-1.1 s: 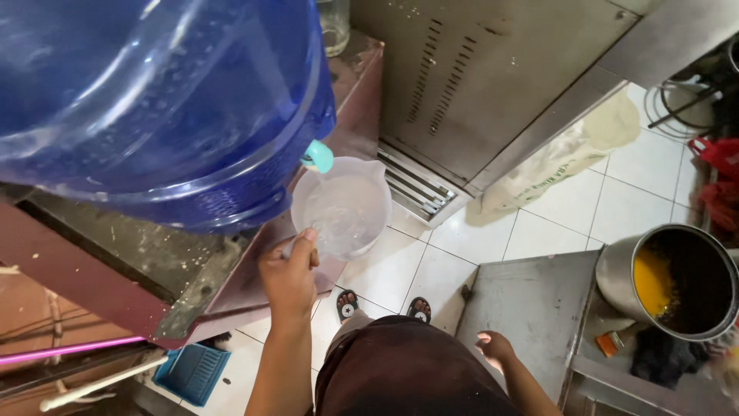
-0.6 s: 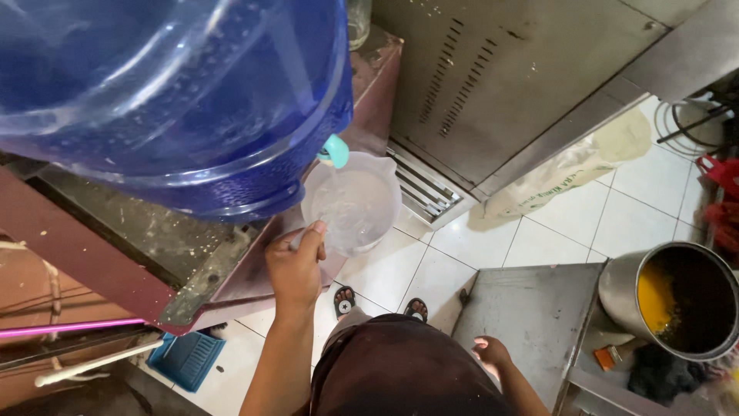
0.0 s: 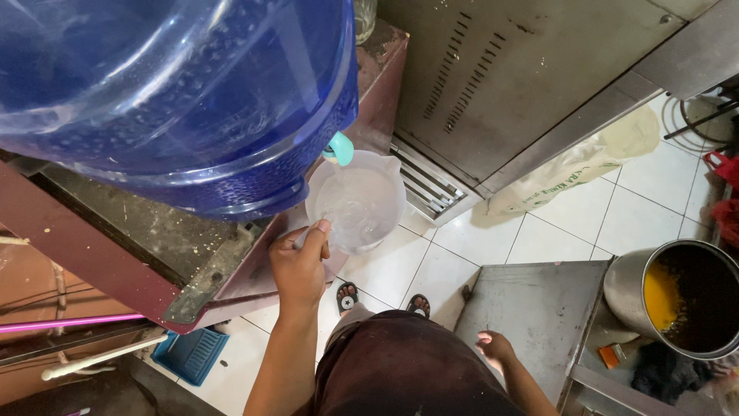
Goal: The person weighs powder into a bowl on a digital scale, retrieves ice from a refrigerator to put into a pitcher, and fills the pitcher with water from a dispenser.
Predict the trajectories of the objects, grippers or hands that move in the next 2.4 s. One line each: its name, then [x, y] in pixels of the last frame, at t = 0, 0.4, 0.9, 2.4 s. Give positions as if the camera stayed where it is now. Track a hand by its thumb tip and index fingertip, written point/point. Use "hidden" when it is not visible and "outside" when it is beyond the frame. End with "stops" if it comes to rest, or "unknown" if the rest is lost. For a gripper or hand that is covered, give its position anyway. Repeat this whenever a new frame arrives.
translucent plastic pitcher: [354, 202] [355, 203] [343, 205] [338, 204]
left hand: [324, 229]/[323, 264] [325, 231]/[323, 263] [309, 234]/[314, 261] [298, 233]/[305, 259]

